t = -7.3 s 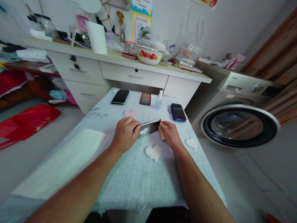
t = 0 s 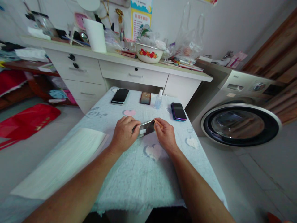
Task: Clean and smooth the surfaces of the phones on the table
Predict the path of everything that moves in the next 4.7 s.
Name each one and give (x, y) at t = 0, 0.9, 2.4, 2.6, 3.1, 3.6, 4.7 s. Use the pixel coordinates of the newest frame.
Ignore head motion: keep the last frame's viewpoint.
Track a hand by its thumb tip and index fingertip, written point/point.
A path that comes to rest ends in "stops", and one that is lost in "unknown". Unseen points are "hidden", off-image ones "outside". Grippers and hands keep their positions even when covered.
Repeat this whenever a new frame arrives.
right hand: (155, 124)/(153, 120) (160, 121)/(159, 117) unknown

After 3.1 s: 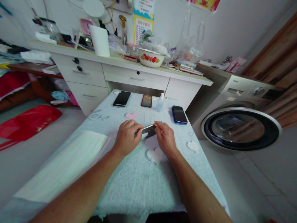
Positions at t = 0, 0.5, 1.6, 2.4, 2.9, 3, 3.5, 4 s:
silver smartphone with white sticker: (148, 131) (147, 132) (148, 132) (148, 132) (146, 133) (145, 134) (143, 134) (141, 134)
left hand: (141, 130)/(143, 130) (141, 130)/(143, 130) (141, 131)/(143, 131) (141, 131)/(143, 132) (137, 135)/(141, 130) (136, 135)/(138, 131) (134, 133)/(136, 131) (129, 132)/(129, 128)
right hand: (158, 127)/(153, 123) (154, 130)/(148, 125) (162, 126)/(158, 127) (162, 125)/(158, 124) unknown

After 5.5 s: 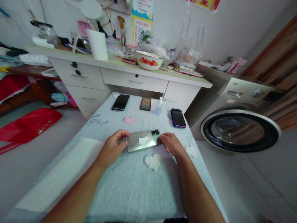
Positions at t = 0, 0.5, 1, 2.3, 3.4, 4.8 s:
left hand: (126, 142)/(129, 136) (127, 144)/(133, 140) (126, 144)/(133, 141) (132, 145)/(135, 144) stops
right hand: (160, 137)/(160, 141) (161, 137)/(163, 142) (162, 136)/(164, 141) (156, 134)/(153, 131) (155, 133)/(151, 130) (146, 139)/(141, 135)

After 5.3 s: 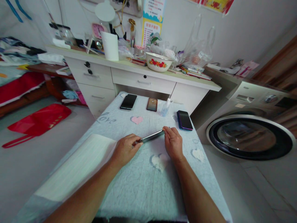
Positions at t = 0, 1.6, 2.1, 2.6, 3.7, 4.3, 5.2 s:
left hand: (141, 143)/(142, 144) (140, 143)/(141, 143) (140, 142)/(141, 143) (140, 143)/(141, 143) (140, 143)/(141, 143) (140, 140)/(140, 140) (138, 139)/(138, 138)

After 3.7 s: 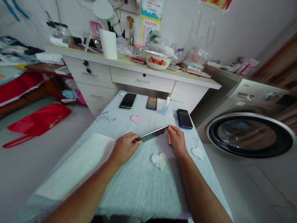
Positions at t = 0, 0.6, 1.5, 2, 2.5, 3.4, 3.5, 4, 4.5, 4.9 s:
silver smartphone with white sticker: (152, 134) (151, 134) (151, 133) (151, 134) (150, 136) (150, 132) (150, 133) (152, 139) stops
left hand: (140, 141)/(141, 142) (139, 139)/(140, 139) (138, 137)/(138, 136) (140, 139)/(140, 138) (142, 141)/(143, 139) (141, 142)/(145, 140) (142, 142)/(145, 140) (148, 149)/(147, 151) (150, 153)/(147, 155) (148, 153)/(148, 155)
right hand: (168, 127)/(165, 127) (165, 129)/(163, 130) (169, 127)/(166, 128) (162, 132)/(159, 128) (154, 138)/(150, 132) (153, 142)/(148, 135) (154, 142)/(148, 137) (158, 137)/(154, 135) (157, 137)/(154, 137) (157, 139)/(153, 139)

